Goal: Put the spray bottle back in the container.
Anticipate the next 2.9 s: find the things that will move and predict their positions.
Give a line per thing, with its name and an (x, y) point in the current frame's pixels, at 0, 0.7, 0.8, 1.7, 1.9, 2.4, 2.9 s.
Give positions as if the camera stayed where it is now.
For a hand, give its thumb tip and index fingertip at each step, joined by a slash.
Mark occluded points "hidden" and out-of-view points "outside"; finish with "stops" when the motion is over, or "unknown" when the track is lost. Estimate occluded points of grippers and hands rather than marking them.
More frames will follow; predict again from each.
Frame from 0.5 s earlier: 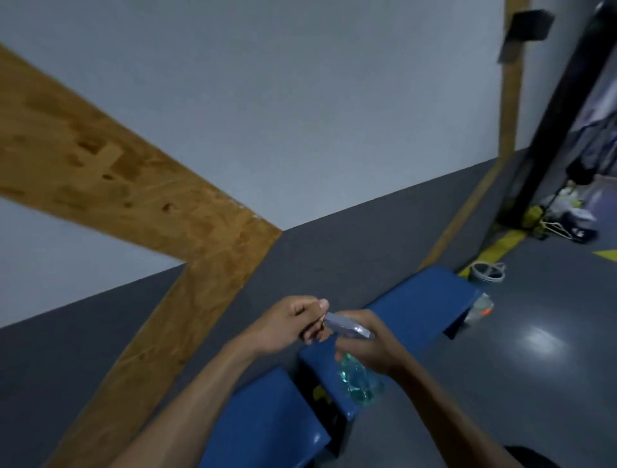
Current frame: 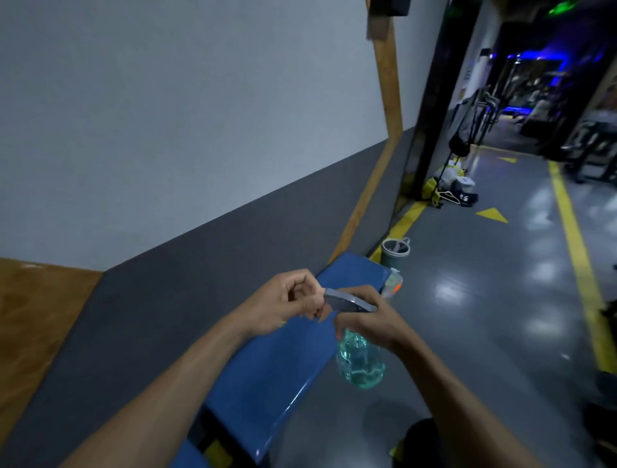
green translucent spray bottle with grey head: (359, 351) (457, 230) (464, 219) (424, 181) (415, 183) (396, 214) (384, 246)
left hand: (323, 297)/(315, 300) (447, 192)/(430, 207) (454, 184)/(437, 198) (412, 171)/(413, 173) (404, 177)/(405, 177) (389, 200)/(390, 204) (378, 238)/(380, 235)
right hand: (340, 327)/(325, 319) (445, 220)/(436, 217) (451, 210)/(442, 207) (415, 175)/(417, 177) (408, 182)/(411, 182) (396, 212)/(394, 213) (387, 243)/(386, 245)

